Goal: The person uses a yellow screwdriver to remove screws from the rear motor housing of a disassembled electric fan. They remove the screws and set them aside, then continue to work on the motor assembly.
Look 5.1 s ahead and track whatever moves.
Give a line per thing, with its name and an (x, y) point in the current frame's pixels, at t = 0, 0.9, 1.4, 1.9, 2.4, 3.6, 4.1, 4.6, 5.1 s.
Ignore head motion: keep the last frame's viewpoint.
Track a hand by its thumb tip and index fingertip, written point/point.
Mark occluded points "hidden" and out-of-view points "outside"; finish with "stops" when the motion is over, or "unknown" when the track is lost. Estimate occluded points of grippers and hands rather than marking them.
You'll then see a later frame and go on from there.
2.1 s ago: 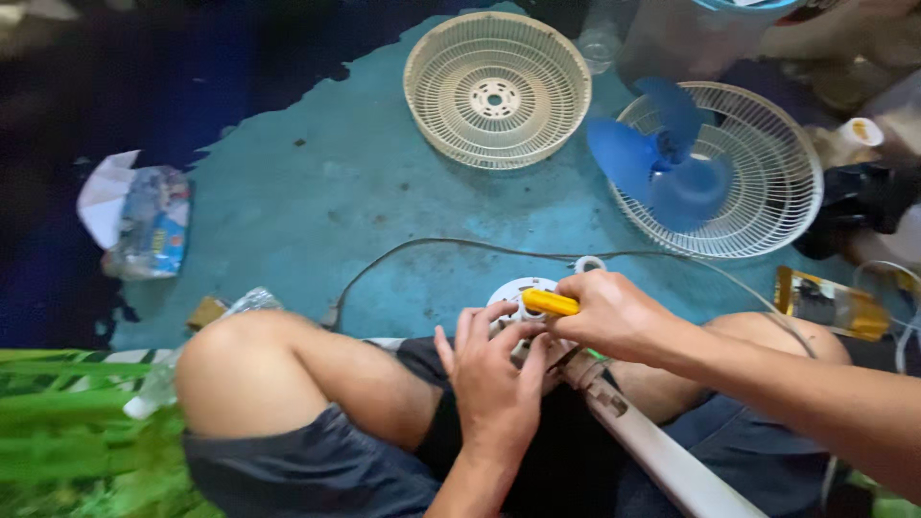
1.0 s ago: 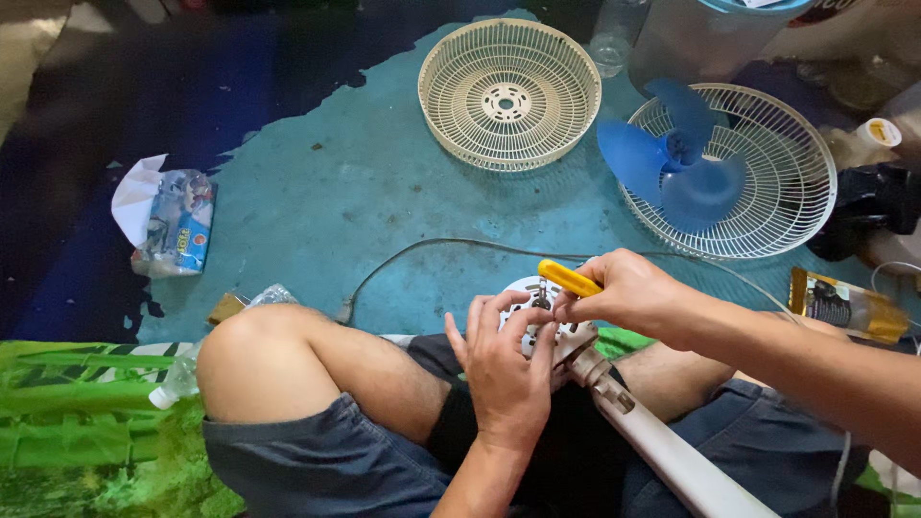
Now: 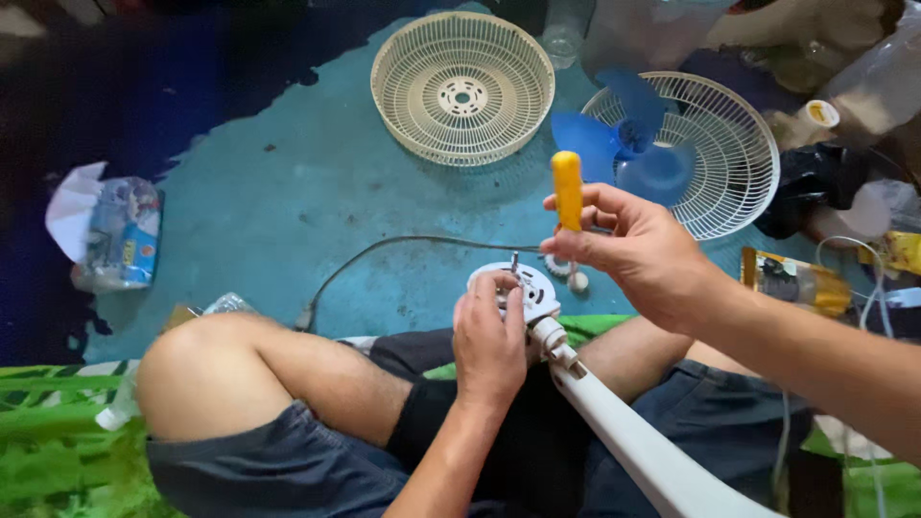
yellow-handled screwdriver: (568, 209) (579, 209) (575, 218) (591, 208) (585, 204) (589, 207) (589, 208) (592, 205) (583, 208)
small metal screw: hidden (524, 283) (533, 273) (531, 273) (539, 266) stops
left hand: (517, 290)/(513, 281) (515, 274)/(520, 262) (522, 272)/(528, 265) (524, 278)/(524, 268) (539, 271)/(534, 261) (541, 283)/(547, 271) stops
right hand: (563, 230)/(549, 202) (561, 232)/(561, 203) (559, 248)/(560, 213) (565, 232)/(567, 221) (557, 241)/(556, 229) (566, 241)/(560, 229) (565, 240)/(561, 226) (566, 238)/(564, 224) (561, 242)/(557, 228)

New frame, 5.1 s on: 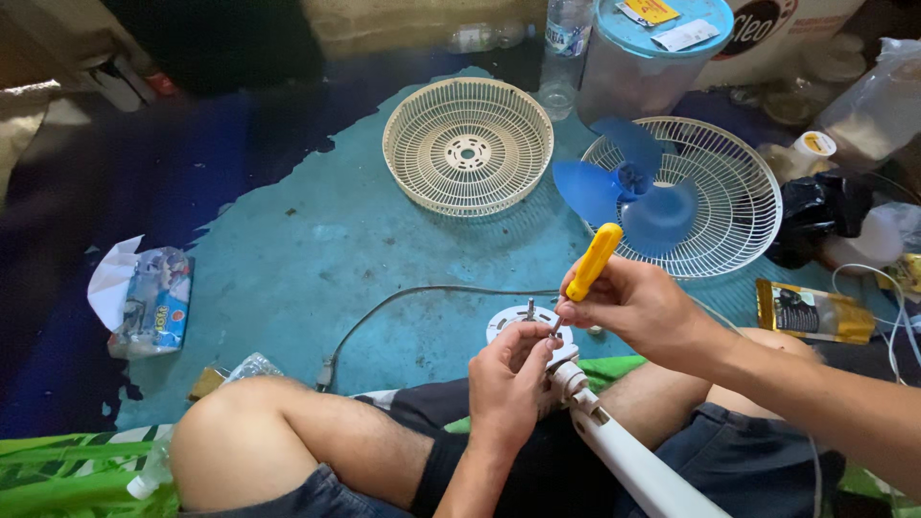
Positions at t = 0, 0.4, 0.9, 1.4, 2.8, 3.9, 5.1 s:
yellow-handled screwdriver: (587, 273) (571, 267) (567, 278) (561, 277) (550, 278) (553, 280) (540, 280)
left hand: (550, 342)/(552, 331) (552, 338)/(551, 325) (545, 341)/(543, 330) (540, 341)/(537, 326) (538, 342)/(538, 316) (534, 339)/(531, 327) (543, 286)/(532, 268)
right hand: (569, 307)/(564, 293) (559, 307)/(566, 271) (552, 312)/(560, 289) (541, 311)/(547, 288) (539, 311)/(542, 292) (540, 315)/(544, 295) (540, 321)/(530, 289)

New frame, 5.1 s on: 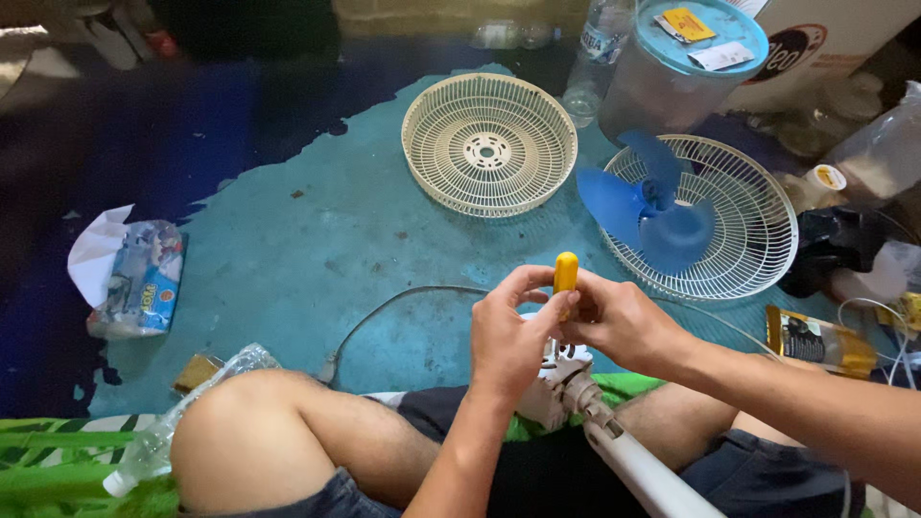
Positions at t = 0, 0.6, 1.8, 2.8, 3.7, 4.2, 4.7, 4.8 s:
yellow-handled screwdriver: (564, 285) (574, 283) (563, 294) (556, 297) (586, 299) stops
left hand: (573, 293)/(560, 272) (571, 294)/(566, 276) (571, 319)/(561, 299) (563, 408)/(509, 302) (566, 401)/(542, 315) (560, 398)/(540, 315) (563, 396)/(542, 312) (567, 395)/(541, 313)
right hand: (557, 328)/(548, 293) (591, 234)/(563, 214) (567, 278)/(557, 262) (553, 272)/(541, 256) (593, 278)/(584, 258) (585, 283)/(601, 270) (582, 279)/(587, 264) (578, 275)/(582, 257)

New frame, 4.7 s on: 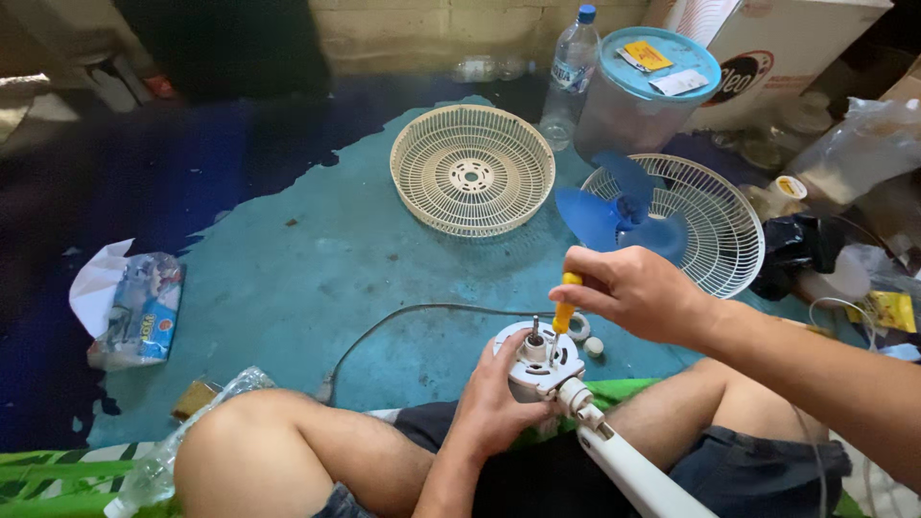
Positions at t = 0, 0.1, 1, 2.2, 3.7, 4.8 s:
left hand: (553, 409)/(529, 329) (556, 407)/(528, 329) (564, 326)/(557, 311) (556, 345)/(553, 336) stops
right hand: (562, 294)/(567, 281) (557, 291)/(561, 274) (559, 297)/(567, 283) (557, 301)/(539, 277) (563, 291)/(573, 276) (570, 293)/(549, 269)

